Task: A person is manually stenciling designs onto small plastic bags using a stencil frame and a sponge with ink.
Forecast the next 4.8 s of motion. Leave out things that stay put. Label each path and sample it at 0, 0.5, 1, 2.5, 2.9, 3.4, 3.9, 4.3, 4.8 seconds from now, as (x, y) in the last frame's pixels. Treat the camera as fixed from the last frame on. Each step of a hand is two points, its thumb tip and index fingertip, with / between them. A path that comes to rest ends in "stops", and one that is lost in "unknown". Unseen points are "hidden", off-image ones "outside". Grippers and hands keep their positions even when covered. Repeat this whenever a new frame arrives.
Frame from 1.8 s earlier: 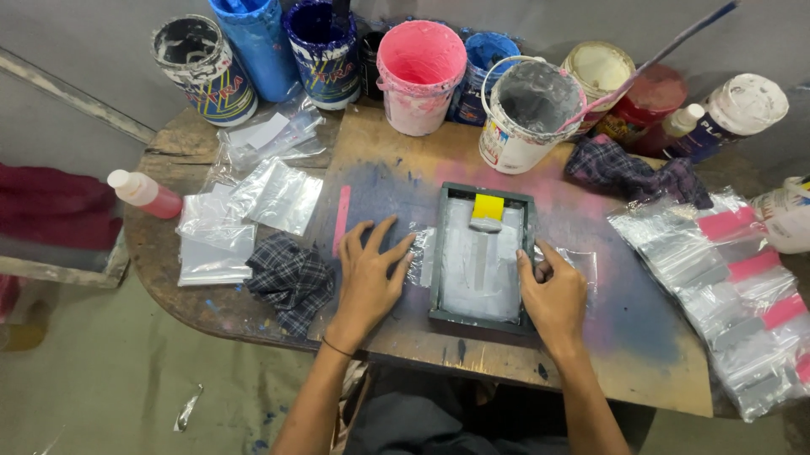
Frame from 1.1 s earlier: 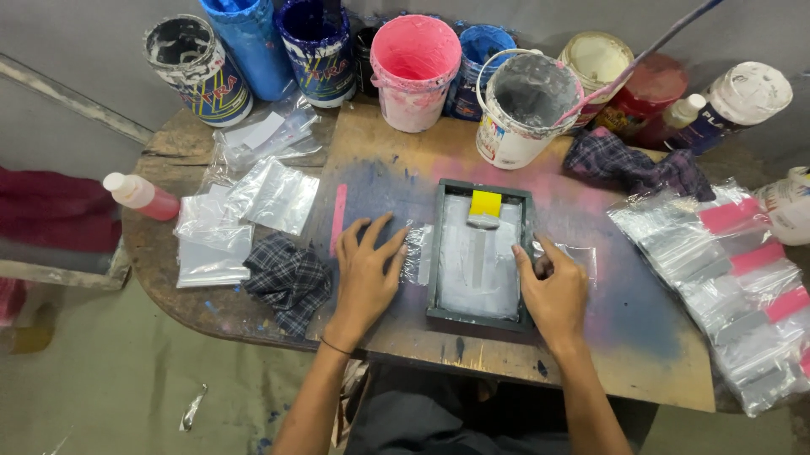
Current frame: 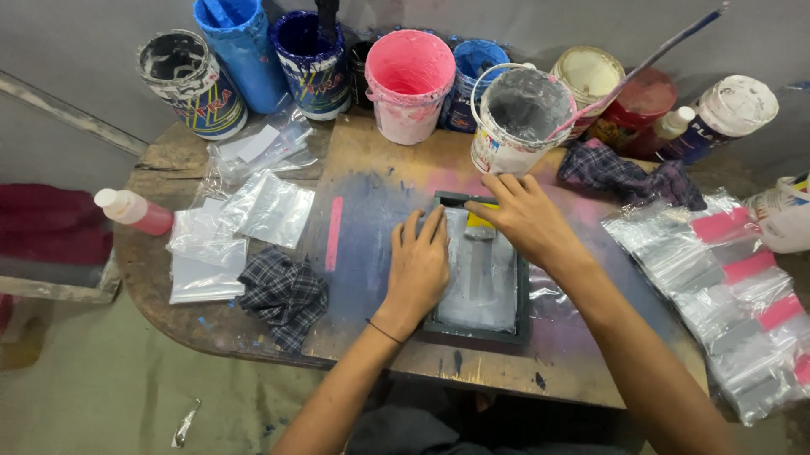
yellow sponge squeegee: (481, 220) (475, 232) (479, 277) (481, 242) (478, 298) (481, 226) (475, 301) (482, 257) (475, 302)
right hand: (496, 209)/(477, 209) (497, 245)/(473, 224) (493, 296)/(479, 283) (497, 248)/(481, 237) (499, 317)/(478, 300) (491, 230)/(484, 222) (501, 312)/(482, 296) (496, 265)/(485, 252) (490, 322)/(479, 302)

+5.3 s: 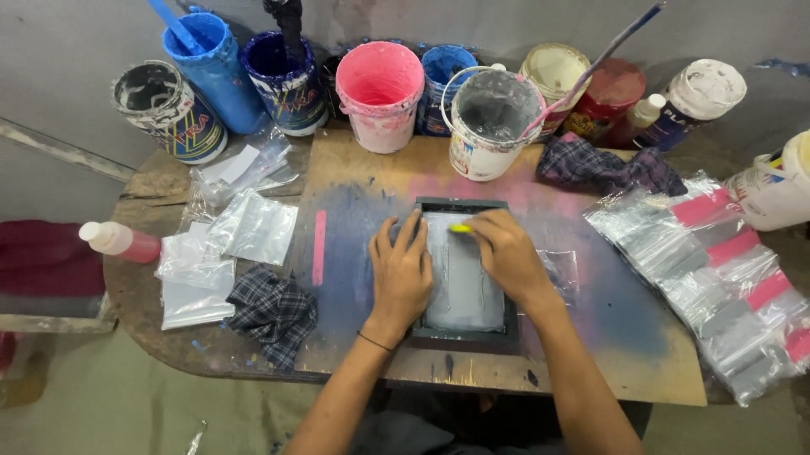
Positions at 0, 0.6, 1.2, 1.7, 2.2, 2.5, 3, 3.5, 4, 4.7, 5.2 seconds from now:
yellow sponge squeegee: (462, 229) (458, 310) (463, 251) (462, 275) (462, 278) (463, 278) (465, 299) (457, 222) (454, 314) (459, 304) (471, 218)
left hand: (420, 251)/(426, 224) (419, 251)/(422, 222) (417, 247)/(422, 219) (384, 240)/(385, 225) (378, 252)/(381, 231) (414, 248)/(418, 217) (433, 249)/(428, 220) (418, 255)/(431, 208) (414, 260)/(425, 211) (412, 262)/(424, 212) (418, 257)/(426, 211)
right hand: (473, 230)/(463, 224) (479, 319)/(459, 310) (480, 258)/(466, 250) (479, 286)/(462, 276) (477, 291)/(461, 277) (475, 290)/(461, 277) (479, 318)/(466, 295) (469, 224)/(458, 218) (474, 313)/(457, 309) (474, 323)/(461, 303) (483, 218)/(472, 214)

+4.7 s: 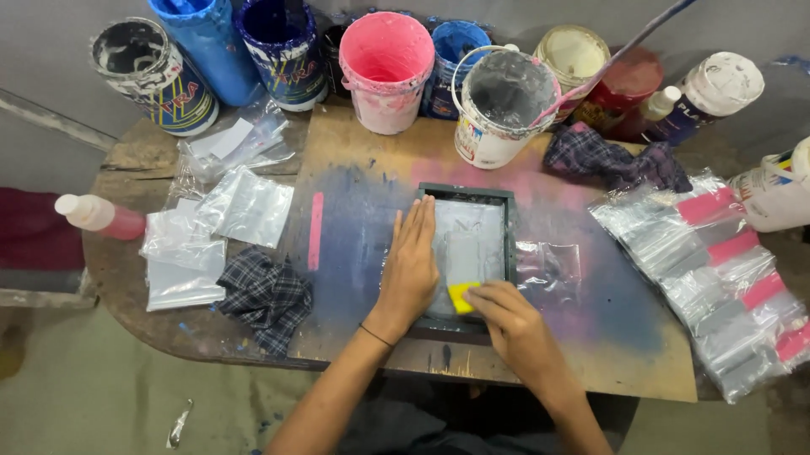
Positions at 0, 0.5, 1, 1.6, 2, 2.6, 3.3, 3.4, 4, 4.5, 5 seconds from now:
yellow sponge squeegee: (463, 296) (478, 207) (476, 310) (462, 277) (473, 230) (456, 293) (462, 252) (463, 278) (463, 205) (462, 304) (463, 232)
right hand: (477, 315)/(465, 294) (490, 208)/(479, 203) (496, 319)/(479, 304) (475, 292)/(461, 279) (481, 238)/(476, 229) (476, 299)/(459, 292) (479, 261)/(464, 253) (481, 291)/(463, 281) (476, 207)/(468, 202) (481, 309)/(466, 299) (479, 237)/(465, 230)

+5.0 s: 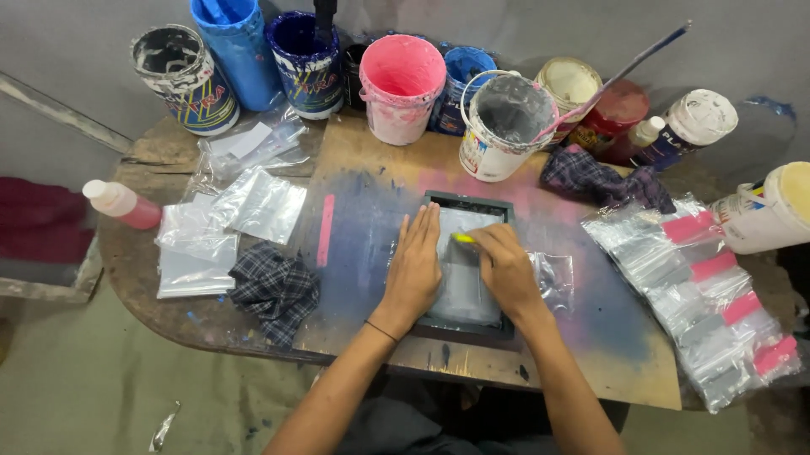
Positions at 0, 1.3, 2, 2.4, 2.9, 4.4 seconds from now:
yellow sponge squeegee: (464, 238) (469, 305) (460, 292) (473, 246) (455, 254) (471, 217)
right hand: (479, 243)/(466, 235) (487, 311)/(472, 299) (477, 308)/(465, 290) (483, 254)/(477, 246) (468, 258)/(454, 254) (483, 219)/(474, 214)

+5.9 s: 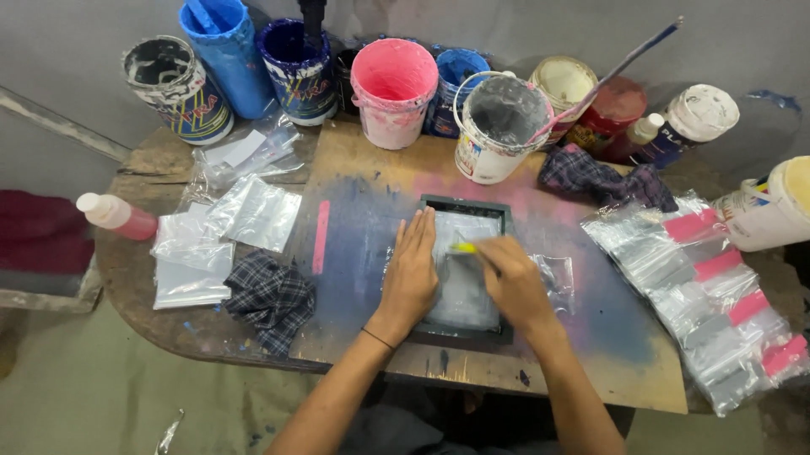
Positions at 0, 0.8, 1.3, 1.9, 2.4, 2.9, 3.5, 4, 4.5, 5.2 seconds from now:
yellow sponge squeegee: (466, 248) (465, 305) (466, 288) (467, 225) (464, 308) (458, 263) (471, 237) (453, 281) (464, 255) (465, 304)
right hand: (480, 259)/(468, 248) (486, 300)/(463, 296) (484, 300)/(469, 292) (483, 226)/(472, 221) (482, 316)/(466, 307) (474, 274)/(461, 263) (479, 244)/(474, 236) (471, 287)/(456, 279) (476, 263)/(465, 251) (481, 321)/(471, 302)

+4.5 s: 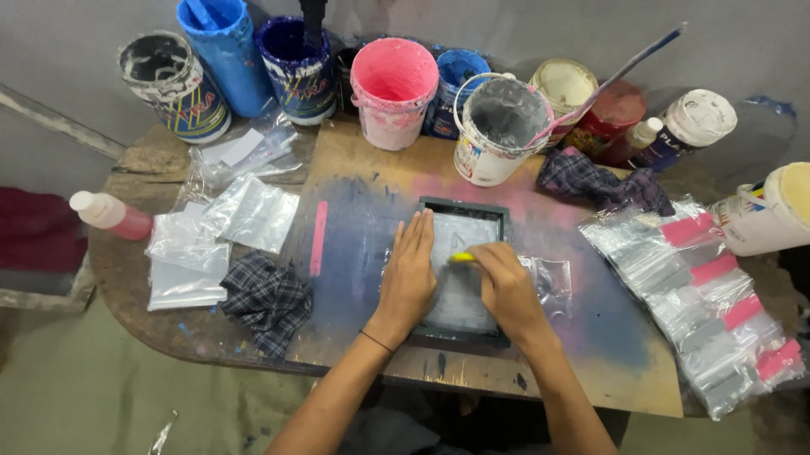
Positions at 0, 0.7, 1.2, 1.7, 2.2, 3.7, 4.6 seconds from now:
yellow sponge squeegee: (463, 257) (463, 305) (460, 237) (462, 304) (458, 266) (468, 266) (469, 242)
right hand: (475, 265)/(464, 252) (479, 323)/(469, 303) (475, 240)/(463, 234) (478, 308)/(460, 299) (475, 283)/(461, 269) (481, 272)/(471, 261) (477, 249)/(472, 240)

